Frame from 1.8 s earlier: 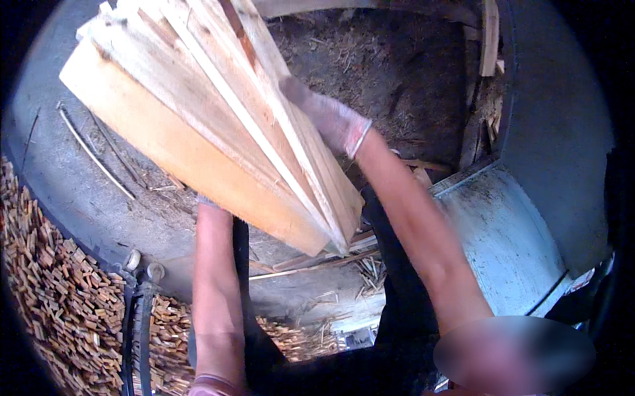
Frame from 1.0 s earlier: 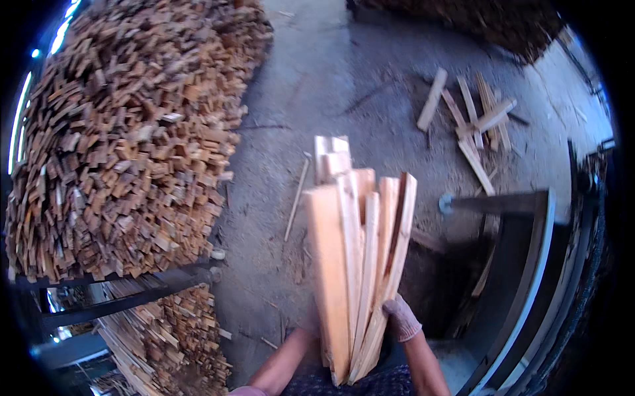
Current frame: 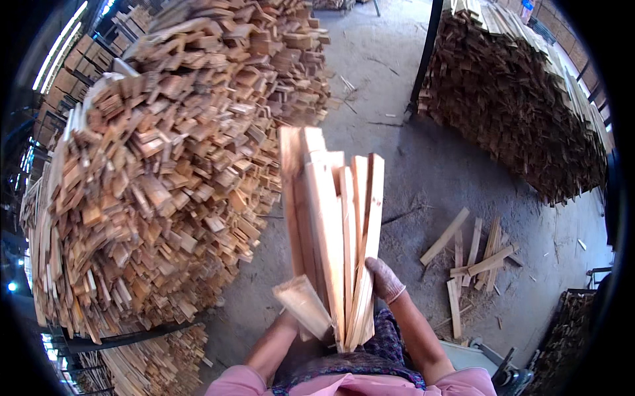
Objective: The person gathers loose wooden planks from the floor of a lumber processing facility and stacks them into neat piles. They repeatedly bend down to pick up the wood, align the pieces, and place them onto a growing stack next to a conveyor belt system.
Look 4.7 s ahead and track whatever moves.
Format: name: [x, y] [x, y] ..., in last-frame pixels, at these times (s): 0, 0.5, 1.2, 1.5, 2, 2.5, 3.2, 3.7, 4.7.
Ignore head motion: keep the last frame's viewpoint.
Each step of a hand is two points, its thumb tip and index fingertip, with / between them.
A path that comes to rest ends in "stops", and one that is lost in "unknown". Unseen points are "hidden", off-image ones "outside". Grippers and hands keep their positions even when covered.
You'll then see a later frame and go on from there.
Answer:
bundle of wooden planks: [332, 238] [371, 118] [165, 1] [176, 23] [170, 18] outside stops
pair of narrow wooden planks: hidden hidden [150, 63] [160, 85] [254, 44] stops
single pale wooden plank: hidden hidden hidden hidden hidden outside outside outside [351, 65]
left hand: [301, 267]/[314, 260] [321, 156]/[335, 151] [122, 33]/[130, 35] [131, 24]/[129, 35] [131, 25]/[127, 42] [173, 23]/[157, 17] [162, 46]/[148, 34] [164, 34]/[162, 26] [225, 45]/[208, 33]
right hand: [364, 259]/[350, 262] [410, 148]/[389, 153] outside [160, 3]/outside [173, 0]/outside outside outside outside [364, 131]/[379, 113]

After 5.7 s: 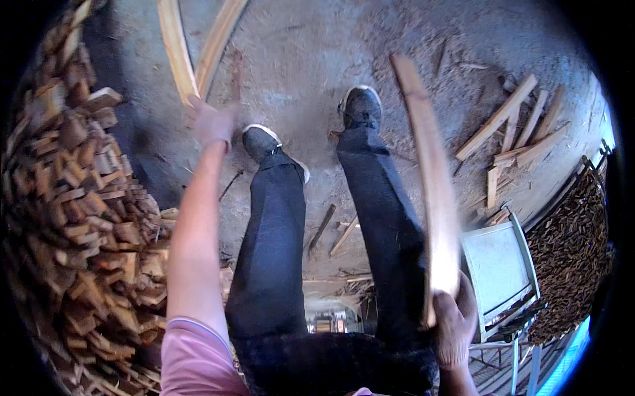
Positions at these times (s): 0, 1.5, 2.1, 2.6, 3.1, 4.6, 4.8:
right hand: [436, 291]/[444, 271] [558, 316]/[555, 281] unknown

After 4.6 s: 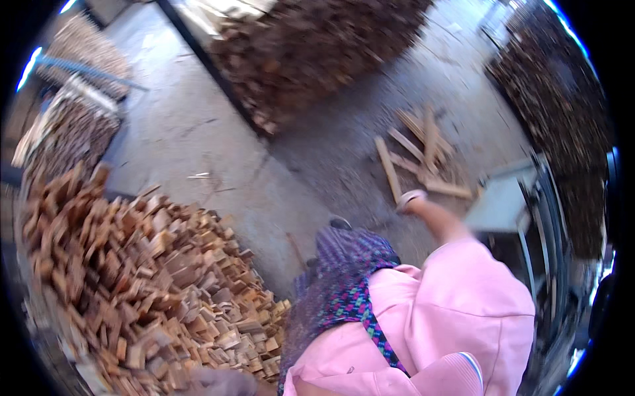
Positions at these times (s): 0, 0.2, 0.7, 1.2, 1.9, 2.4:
left hand: [195, 332]/[163, 346] [262, 279]/[244, 268] [273, 274]/[269, 271] [305, 217]/[301, 218] [307, 227]/[302, 226] [307, 218]/[301, 219]
right hand: [402, 209]/[406, 206] [441, 238]/[447, 241] [383, 284]/[385, 287] [380, 315]/[377, 315] [402, 291]/[399, 294] [435, 216]/[432, 223]

